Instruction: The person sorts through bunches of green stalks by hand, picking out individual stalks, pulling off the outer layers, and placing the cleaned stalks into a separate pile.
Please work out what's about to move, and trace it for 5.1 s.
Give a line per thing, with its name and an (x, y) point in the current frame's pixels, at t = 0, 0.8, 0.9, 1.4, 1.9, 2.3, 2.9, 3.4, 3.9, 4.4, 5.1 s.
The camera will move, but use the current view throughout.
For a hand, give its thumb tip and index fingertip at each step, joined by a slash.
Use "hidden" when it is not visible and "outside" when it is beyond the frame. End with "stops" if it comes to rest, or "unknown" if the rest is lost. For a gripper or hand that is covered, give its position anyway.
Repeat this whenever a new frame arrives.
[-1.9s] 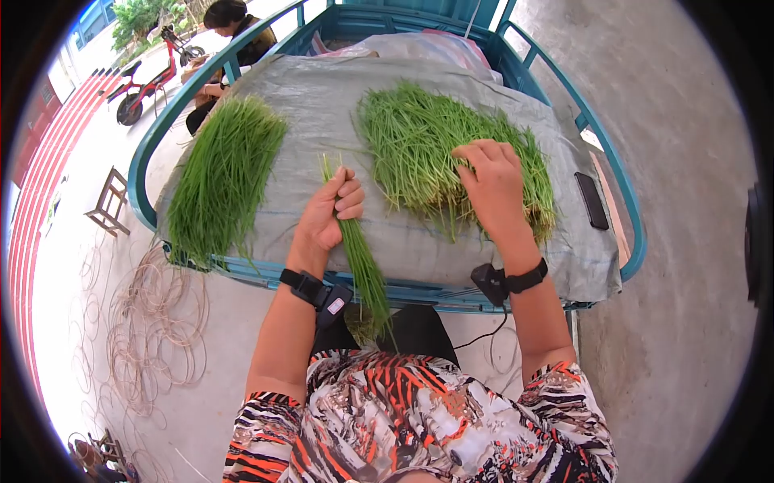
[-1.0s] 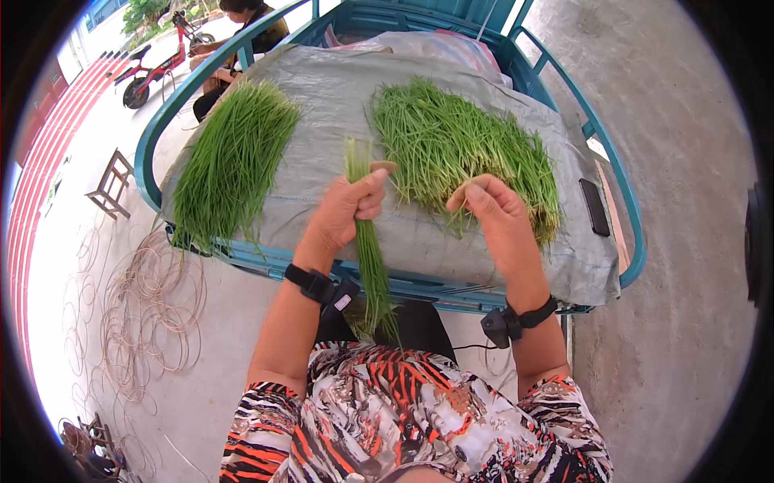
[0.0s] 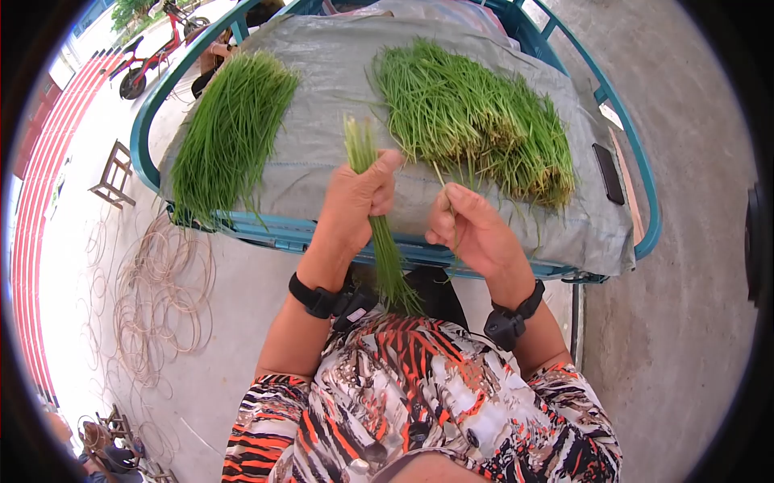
bunch of cleaned green stalks: (377, 217) (393, 226) (384, 221) (364, 210) (371, 223) (363, 212) (367, 200) (365, 202) (364, 191) (379, 150) (342, 123)
single green stalk: (451, 208) (426, 201) (422, 201) (404, 205) hidden hidden hidden hidden hidden hidden hidden
single green stalk: hidden hidden hidden hidden hidden hidden hidden (562, 121) (620, 89) (434, 128) (402, 97)
left hand: (398, 156)/(405, 162) (385, 154)/(403, 160) (366, 148)/(383, 150) (319, 141)/(334, 139) (308, 137)/(315, 138) (314, 120)/(324, 121) (343, 117)/(354, 119) (339, 114)/(349, 117) (347, 120)/(364, 123) (412, 129)/(423, 141) (388, 99)/(397, 132)
right hand: (457, 188)/(443, 207) (445, 202)/(436, 219) (447, 210)/(440, 226) (461, 241)/(460, 253) (485, 255)/(484, 268) (497, 232)/(495, 231) (518, 121)/(523, 115) (562, 141)/(561, 128) (610, 121)/(615, 107) (451, 125)/(444, 111) (406, 104)/(399, 106)

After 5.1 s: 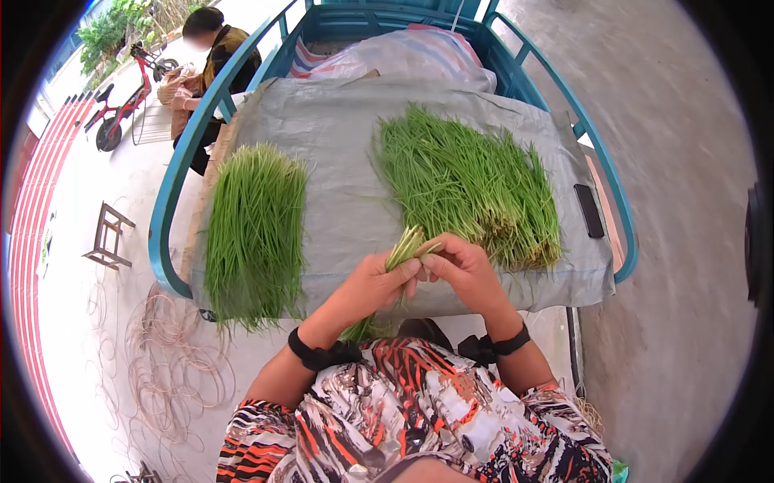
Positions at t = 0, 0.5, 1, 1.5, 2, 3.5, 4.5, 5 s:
bunch of cleaned green stalks: (385, 280) (379, 302) (391, 275) (395, 263) (395, 264) (405, 270) (427, 272) (418, 274)
single green stalk: (423, 252) (457, 274) (430, 274) (425, 253) (426, 253) hidden hidden hidden
left hand: (417, 264)/(422, 283) (397, 294)/(400, 302) (415, 252)/(426, 253) (399, 217)/(411, 221) (382, 207)/(393, 210) (397, 215)/(408, 220) (456, 266)/(458, 262) (448, 263)/(450, 275)
right hand: (428, 262)/(420, 255) (531, 233)/(519, 231) (428, 253)/(436, 256) (436, 264)/(426, 276) (452, 274)/(443, 288) (525, 207)/(529, 206) (477, 263)/(478, 258) (488, 244)/(481, 244)

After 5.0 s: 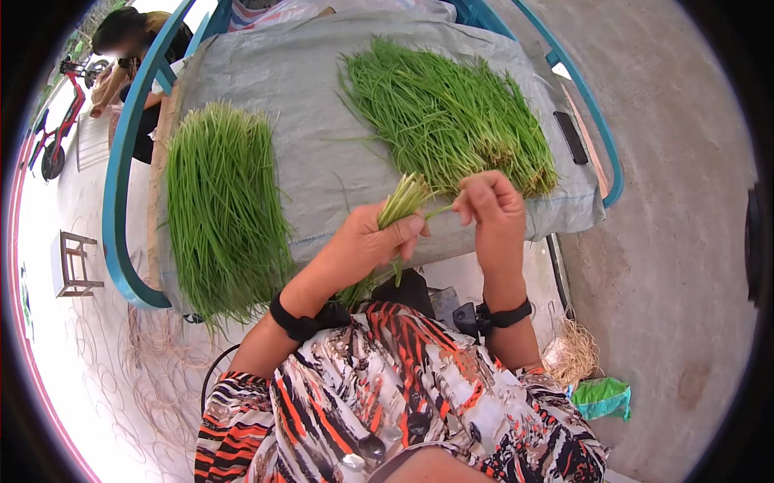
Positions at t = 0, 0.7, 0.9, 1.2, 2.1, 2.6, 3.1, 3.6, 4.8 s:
bunch of cleaned green stalks: (380, 239) (366, 225) (349, 222) (342, 220) (314, 215) (305, 230) (290, 240) (246, 218) (250, 201)
single green stalk: (431, 215) (404, 224) (391, 203) (378, 196) hidden hidden hidden hidden hidden
left hand: (420, 218)/(424, 234) (384, 183)/(394, 185) (336, 155)/(349, 155) (303, 149)/(314, 146) (260, 145)/(260, 138) (263, 144)/(265, 138) (266, 146)/(268, 142) (283, 131)/(299, 139) (222, 204)/(208, 176)
right hand: (471, 187)/(462, 188) (409, 225)/(404, 244) (420, 218)/(414, 243) (436, 225)/(431, 246) (497, 246)/(491, 261) (449, 244)/(446, 238) (377, 199)/(363, 180) (287, 210)/(287, 200) (271, 142)/(259, 161)

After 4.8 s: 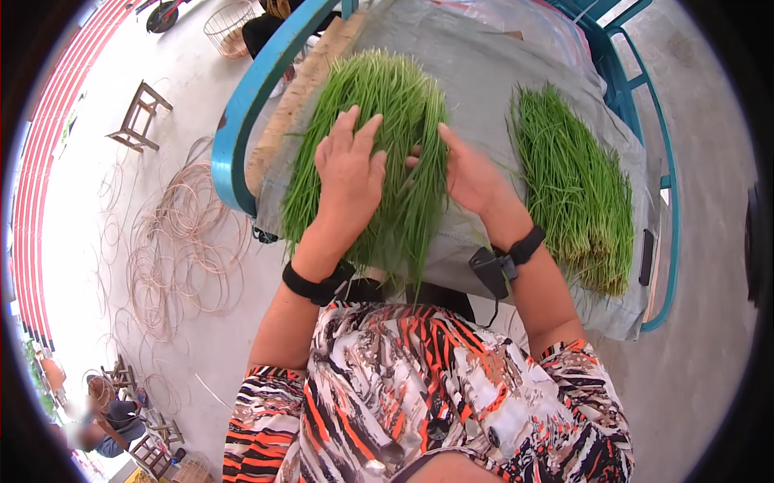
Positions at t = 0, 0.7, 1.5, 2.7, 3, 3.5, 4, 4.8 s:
bunch of cleaned green stalks: (426, 175) (402, 200) (402, 200) hidden hidden hidden hidden hidden
single green stalk: hidden hidden hidden hidden hidden (610, 224) (595, 245) (537, 259)
left hand: (374, 154)/(376, 121) (281, 205)/(288, 192) (312, 187)/(320, 177) (371, 226)/(372, 219) (440, 172)/(440, 175) (504, 131)/(508, 134) (585, 251)/(585, 248) (540, 228)/(559, 265)
right hand: (442, 128)/(418, 135) (446, 137)/(427, 140) (427, 163)/(415, 159) (506, 231)/(503, 219) (584, 219)/(590, 216) (607, 224)/(603, 229) (615, 252)/(601, 249) (605, 227)/(585, 217)

